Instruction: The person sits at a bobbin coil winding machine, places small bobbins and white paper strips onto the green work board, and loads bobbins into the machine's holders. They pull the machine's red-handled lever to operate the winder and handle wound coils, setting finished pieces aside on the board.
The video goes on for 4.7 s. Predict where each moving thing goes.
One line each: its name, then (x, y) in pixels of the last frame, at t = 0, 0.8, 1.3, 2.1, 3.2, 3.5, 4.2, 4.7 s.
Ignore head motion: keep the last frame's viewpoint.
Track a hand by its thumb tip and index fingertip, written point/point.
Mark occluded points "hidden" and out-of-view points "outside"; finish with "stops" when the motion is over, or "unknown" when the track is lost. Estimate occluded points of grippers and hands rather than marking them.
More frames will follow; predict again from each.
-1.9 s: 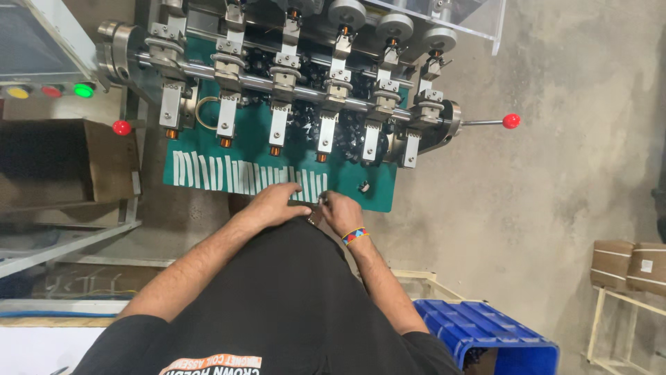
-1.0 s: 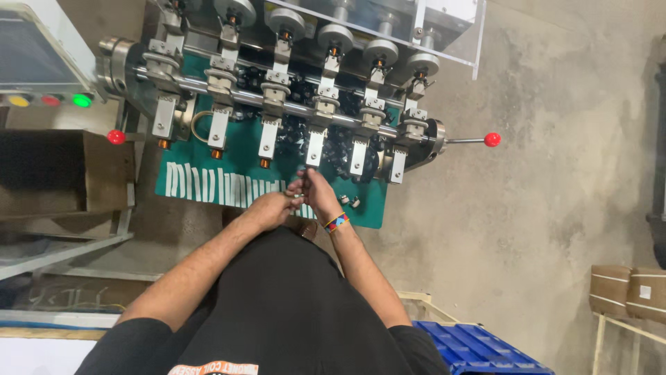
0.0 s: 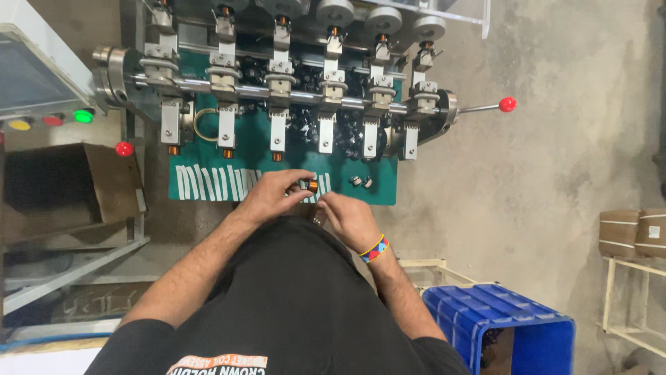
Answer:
small wound coil bobbin: (310, 185) (333, 176) (312, 176) (289, 186) (304, 174) (295, 181) (286, 172) (320, 185)
white paper strip: (328, 183) (328, 183) (328, 183) (329, 189) (312, 185) (305, 195) (292, 180) (325, 187)
left hand: (306, 193)/(311, 173) (332, 182)/(327, 171) (309, 184)/(305, 172) (292, 196)/(287, 177) (305, 182)/(303, 167) (297, 190)/(297, 173) (283, 185)/(280, 170) (307, 185)/(315, 181)
right hand: (322, 206)/(323, 206) (340, 212)/(336, 208) (303, 215)/(298, 212) (318, 178)/(324, 172) (331, 206)/(327, 212) (315, 187)/(310, 203) (299, 194)/(300, 198) (332, 184)/(331, 179)

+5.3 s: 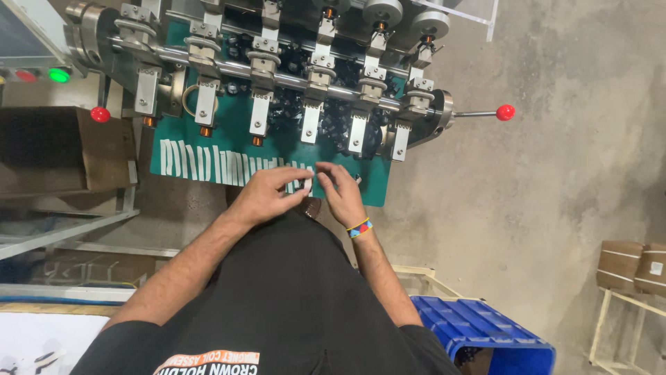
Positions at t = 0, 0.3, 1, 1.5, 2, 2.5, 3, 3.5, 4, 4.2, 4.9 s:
small wound coil bobbin: (303, 184) (295, 186) (285, 192) (310, 183) (334, 175) stops
small wound coil bobbin: (257, 141) (257, 141) (257, 141) (257, 141) (258, 145) (269, 185) (260, 185) (265, 177) (291, 158) (310, 181) (261, 158)
white paper strip: (308, 184) (297, 187) (282, 191) hidden hidden hidden hidden hidden hidden hidden hidden
left hand: (304, 193)/(309, 170) (290, 196)/(297, 152) (277, 194)/(272, 176) (267, 149)/(268, 155) (250, 183)/(246, 167) (261, 192)/(270, 178) (261, 195)/(273, 179) (264, 188)/(274, 173) (293, 168)/(293, 151) (306, 193)/(310, 174) (263, 169)/(254, 158)
right hand: (319, 176)/(316, 163) (302, 181)/(301, 176) (281, 197)/(282, 187) (318, 169)/(324, 166) (263, 135)/(253, 149) (283, 168)/(279, 197) (275, 184)/(279, 181) (281, 183)/(281, 181) (300, 190)/(300, 191) (325, 166)/(323, 164) (298, 185)/(303, 172)

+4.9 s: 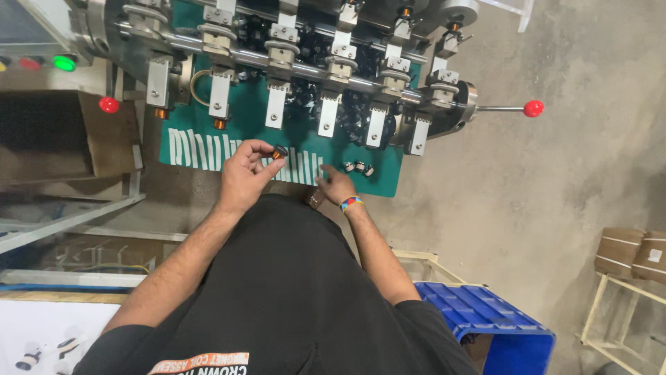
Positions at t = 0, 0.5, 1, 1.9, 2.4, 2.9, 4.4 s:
small wound coil bobbin: (279, 153) (266, 169) (307, 175) (301, 158) (290, 163) (309, 177) (357, 169)
white paper strip: (321, 169) (312, 168) (311, 174) (303, 168) (285, 172) (311, 181) hidden
left hand: (279, 164)/(270, 151) (265, 181)/(256, 157) (304, 186)/(311, 156) (291, 166)/(295, 153) (272, 164)/(285, 162) (305, 192)/(314, 149) (222, 159)/(224, 153)
right hand: (311, 176)/(316, 162) (313, 160)/(315, 156) (312, 178)/(315, 167) (314, 176)/(312, 176) (295, 167)/(293, 163) (315, 175)/(316, 168) (222, 111)/(216, 126)

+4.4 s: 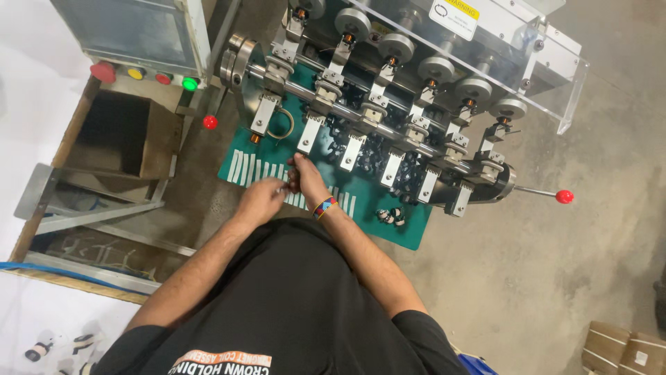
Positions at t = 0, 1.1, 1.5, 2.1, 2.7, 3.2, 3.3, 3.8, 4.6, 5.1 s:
small wound coil bobbin: (295, 162) (370, 228) (371, 208) (318, 197) (331, 201) (364, 220) (360, 211) (359, 207) (333, 199) (347, 215)
white paper strip: (352, 206) (352, 206) (352, 206) (352, 206) (339, 220) (369, 228) (366, 223) (365, 213) (335, 207) (355, 217)
left hand: (287, 191)/(287, 186) (364, 237)/(369, 221) (369, 218)/(367, 201) (321, 206)/(315, 192) (332, 213)/(333, 187) (366, 227)/(375, 212) (364, 219)/(370, 203) (355, 212)/(358, 203) (323, 197)/(333, 196) (351, 225)/(362, 190)
right hand: (297, 150)/(287, 161) (386, 229)/(384, 226) (365, 234)/(356, 244) (355, 205)/(361, 192) (344, 221)/(345, 216) (371, 229)/(373, 221) (371, 233)/(367, 234) (377, 213)/(380, 211) (344, 201)/(347, 193) (359, 212)/(359, 208)

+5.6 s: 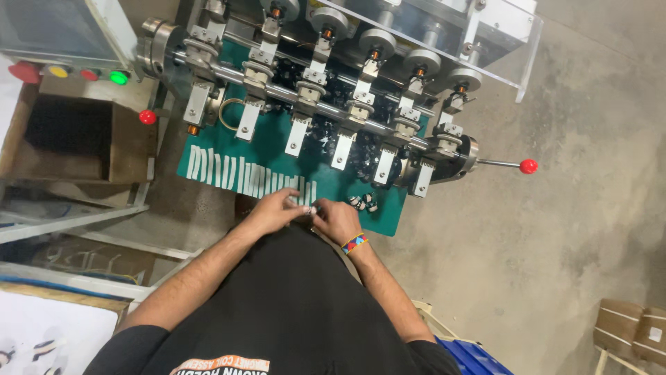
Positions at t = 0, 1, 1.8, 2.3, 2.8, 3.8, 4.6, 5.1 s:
small wound coil bobbin: (312, 210) (336, 196) stops
small wound coil bobbin: (194, 129) (186, 132) (246, 191) (284, 202) (303, 186) (243, 175) (288, 199) (286, 184)
white paper strip: (313, 192) (313, 192) (313, 192) (313, 192) (313, 192) (305, 197) (303, 197) (297, 200)
left hand: (305, 210)/(298, 194) (204, 171)/(208, 166) (245, 195)/(259, 184) (284, 207)/(295, 183) (299, 193)/(295, 179) (254, 189)/(250, 165) (291, 201)/(299, 181) (289, 197)/(297, 167)
right hand: (316, 215)/(319, 207) (199, 128)/(192, 137) (272, 185)/(257, 215) (302, 193)/(304, 188) (280, 212)/(280, 225) (303, 191)/(303, 188) (300, 209)/(316, 186) (298, 199)/(302, 186)

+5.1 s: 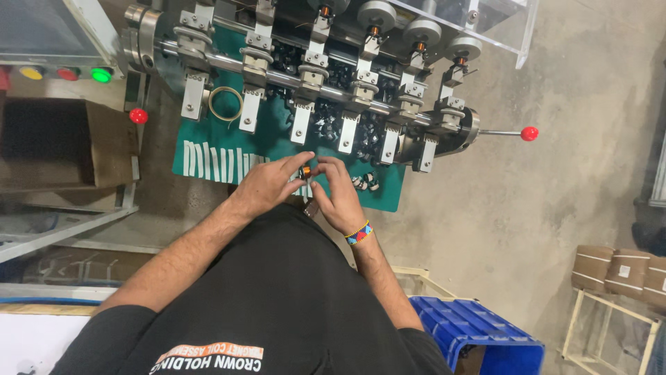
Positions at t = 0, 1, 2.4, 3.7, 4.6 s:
small wound coil bobbin: (305, 172) (289, 172) (350, 200) hidden hidden
white paper strip: (309, 185) (289, 179) (349, 199) hidden hidden
left hand: (303, 184)/(309, 153) (277, 175)/(287, 170) (331, 197)/(320, 176) (297, 129)/(304, 109) (307, 129)/(311, 104)
right hand: (313, 185)/(315, 172) (298, 176)/(299, 171) (348, 199)/(352, 194) (328, 248)/(334, 247) (322, 238)/(326, 240)

